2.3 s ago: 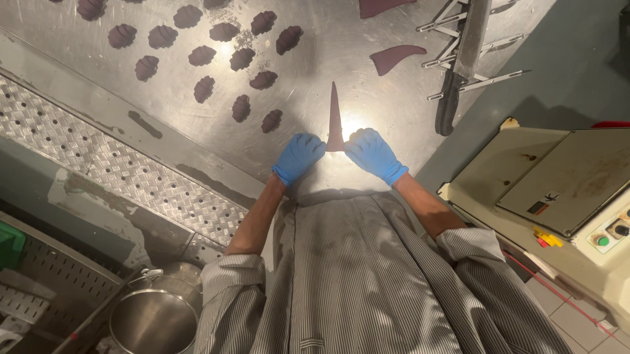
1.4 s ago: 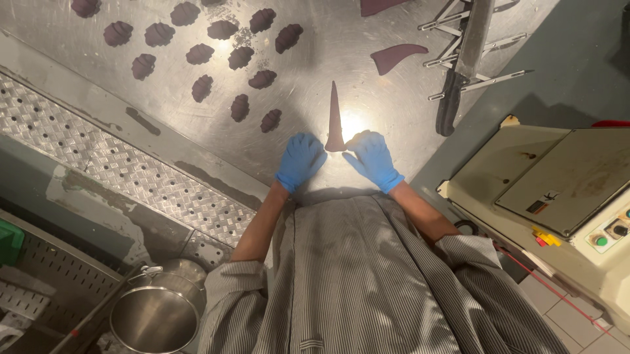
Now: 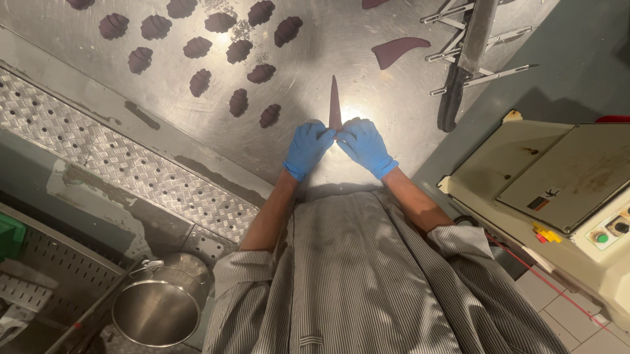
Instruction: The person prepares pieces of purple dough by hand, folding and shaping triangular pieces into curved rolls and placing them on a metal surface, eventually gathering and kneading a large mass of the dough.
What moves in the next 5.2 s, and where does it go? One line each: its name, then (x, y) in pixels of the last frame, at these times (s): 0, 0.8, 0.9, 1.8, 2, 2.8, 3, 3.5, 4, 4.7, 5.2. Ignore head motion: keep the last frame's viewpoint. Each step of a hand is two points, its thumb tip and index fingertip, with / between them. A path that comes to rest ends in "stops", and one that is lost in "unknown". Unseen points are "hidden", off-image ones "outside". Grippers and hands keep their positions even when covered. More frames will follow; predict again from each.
purple dough triangle: (335, 116) (334, 113) (335, 113) (328, 107) (329, 112) (342, 131) (343, 132) (331, 138) hidden hidden hidden
curved purple dough triangle: (395, 50) (395, 50) (395, 50) (395, 50) (395, 50) (395, 50) (395, 50) (395, 50) (395, 50) (395, 50) (352, 73)
purple dough triangle: (373, 3) (373, 3) (373, 3) (373, 3) (373, 3) (373, 3) (373, 3) (373, 3) (373, 3) (373, 3) (349, 13)
left hand: (329, 140)/(334, 133) (331, 129)/(332, 114) (331, 129)/(332, 112) (321, 110)/(328, 99) (320, 117)/(327, 105) (338, 142)/(343, 122) (338, 140)/(342, 123) (323, 127)/(344, 129) outside (368, 6)/outside (346, 13)/outside
right hand: (338, 142)/(337, 135) (337, 128)/(338, 116) (336, 126)/(336, 115) (332, 117)/(329, 85) (334, 119)/(331, 87) (351, 136)/(347, 100) (354, 134)/(350, 98) (340, 145)/(353, 99) (387, 119)/(392, 108) (384, 58)/(396, 33) (351, 77)/(356, 63)

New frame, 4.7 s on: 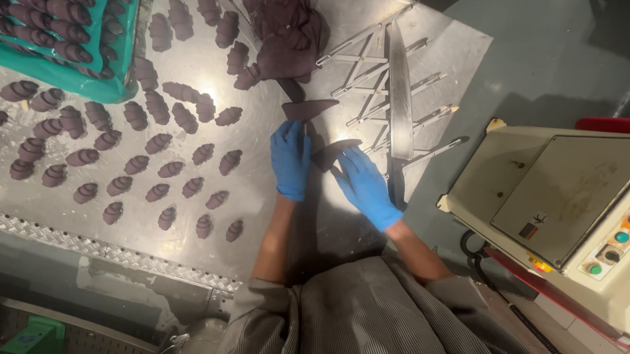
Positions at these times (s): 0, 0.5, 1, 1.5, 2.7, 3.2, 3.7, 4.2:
curved purple dough triangle: (331, 152) (317, 176) hidden hidden hidden hidden hidden hidden
purple dough triangle: (306, 109) (297, 124) (292, 166) (311, 243) (305, 293) (310, 286) (310, 288) (306, 281)
left hand: (306, 133)/(298, 119) (293, 131)/(270, 117) (292, 170)/(282, 161) (308, 256)/(303, 233) (301, 297)/(298, 278) (303, 283)/(307, 274) (296, 286)/(302, 278) (290, 280)/(299, 275)
right hand: (336, 174)/(338, 151) (316, 181)/(317, 166) (295, 109)/(302, 81) (315, 260)/(316, 238) (310, 300)/(307, 297) (315, 294)/(311, 293) (310, 294)/(310, 286) (314, 290)/(313, 280)

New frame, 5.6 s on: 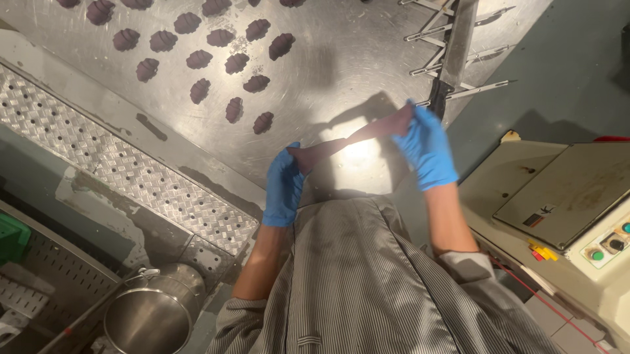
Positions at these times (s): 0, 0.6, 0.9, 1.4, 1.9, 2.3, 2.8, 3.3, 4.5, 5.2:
purple dough triangle: (315, 154) (309, 150) (326, 151) (333, 142) (329, 138) (322, 129) (320, 122) (329, 130) stops
purple dough triangle: (387, 125) (385, 86) stops
left hand: (287, 157)/(296, 147) (296, 159)/(297, 147) (326, 160)/(320, 144) (326, 166)/(327, 162) (353, 178)/(334, 153) (355, 173)/(335, 148) (355, 171)/(336, 146) (332, 160)/(321, 140) (325, 159)/(327, 152) (331, 157)/(324, 149)
right hand: (417, 107)/(408, 103) (355, 124)/(362, 110) (343, 144)/(337, 143) (335, 128)/(331, 125) (327, 126)/(325, 125) (315, 97)/(313, 97) (302, 58)/(301, 57) (344, 154)/(343, 139) (350, 149)/(347, 142) (347, 148)/(345, 141)

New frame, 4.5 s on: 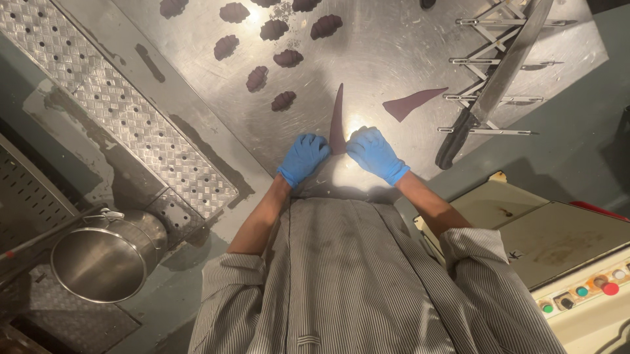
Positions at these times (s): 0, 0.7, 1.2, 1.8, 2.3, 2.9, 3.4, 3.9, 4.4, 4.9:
purple dough triangle: (337, 130) (337, 130) (340, 127) (339, 124) (340, 121) (341, 112) (348, 120) (355, 131) (358, 143) (361, 145)
left hand: (322, 154)/(325, 148) (329, 155)/(324, 144) (339, 152)/(332, 140) (337, 151)/(337, 140) (337, 140)/(336, 126) (340, 122)/(344, 100) (337, 130)/(342, 111) (346, 144)/(353, 121) (357, 159)/(362, 131) (360, 164)/(364, 137)
right hand: (349, 152)/(349, 146) (348, 151)/(348, 145) (344, 153)/(349, 145) (343, 152)/(344, 143) (341, 140)/(342, 128) (343, 123)/(348, 98) (344, 131)/(343, 99) (363, 146)/(363, 106) (372, 156)/(374, 118) (376, 159)/(377, 122)

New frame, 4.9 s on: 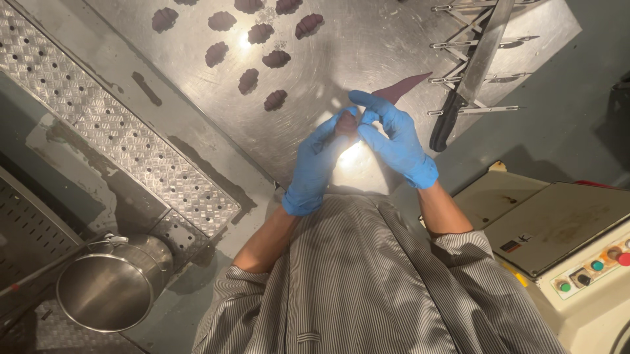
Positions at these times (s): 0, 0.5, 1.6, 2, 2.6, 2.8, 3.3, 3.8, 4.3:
purple dough triangle: (346, 126) (351, 139) (292, 67) stops
purple dough triangle: (397, 90) (397, 90) (397, 90) (390, 89) (365, 130) (355, 138) hidden hidden hidden
left hand: (346, 139)/(347, 115) (340, 140)/(328, 113) (352, 114)/(345, 92) (383, 99)/(372, 88) (360, 148)/(359, 132) (351, 156)/(346, 140) (355, 99)/(358, 116) outside outside
right hand: (360, 132)/(357, 98) (357, 145)/(350, 124) (387, 136)/(387, 135) (408, 174)/(412, 168) (381, 116)/(372, 113) (365, 125)/(362, 118) (389, 162)/(395, 143) (476, 223)/(474, 219) (476, 219)/(475, 215)

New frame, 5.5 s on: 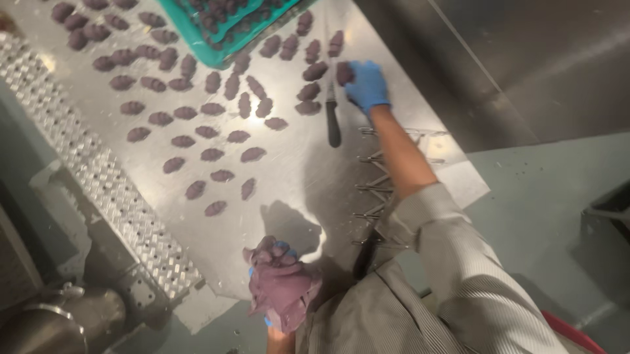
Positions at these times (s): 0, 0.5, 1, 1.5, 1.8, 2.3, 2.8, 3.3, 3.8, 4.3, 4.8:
large mass of purple dough: (282, 283) (322, 258) (348, 261) (347, 258) (343, 244) (354, 249) (349, 246) (359, 269) (333, 238) (360, 247) (342, 246)
left hand: (263, 259)/(269, 253) (307, 232)/(317, 230) (353, 269)/(336, 246) (337, 248)/(345, 243) (328, 260)/(318, 224) (349, 249)/(348, 237) (348, 252)/(351, 237) (350, 263)/(351, 239) (331, 240)/(326, 226) (332, 241)/(336, 218) (335, 246)/(330, 221)
right hand: (344, 80)/(348, 66) (350, 232)/(342, 223) (349, 258)/(344, 245) (352, 260)/(355, 234) (346, 247)/(344, 239) (365, 249)/(371, 229) (365, 238)/(369, 225) (377, 240)/(378, 224) (354, 237)/(368, 215) (367, 236)/(363, 220) (355, 245)/(366, 215)

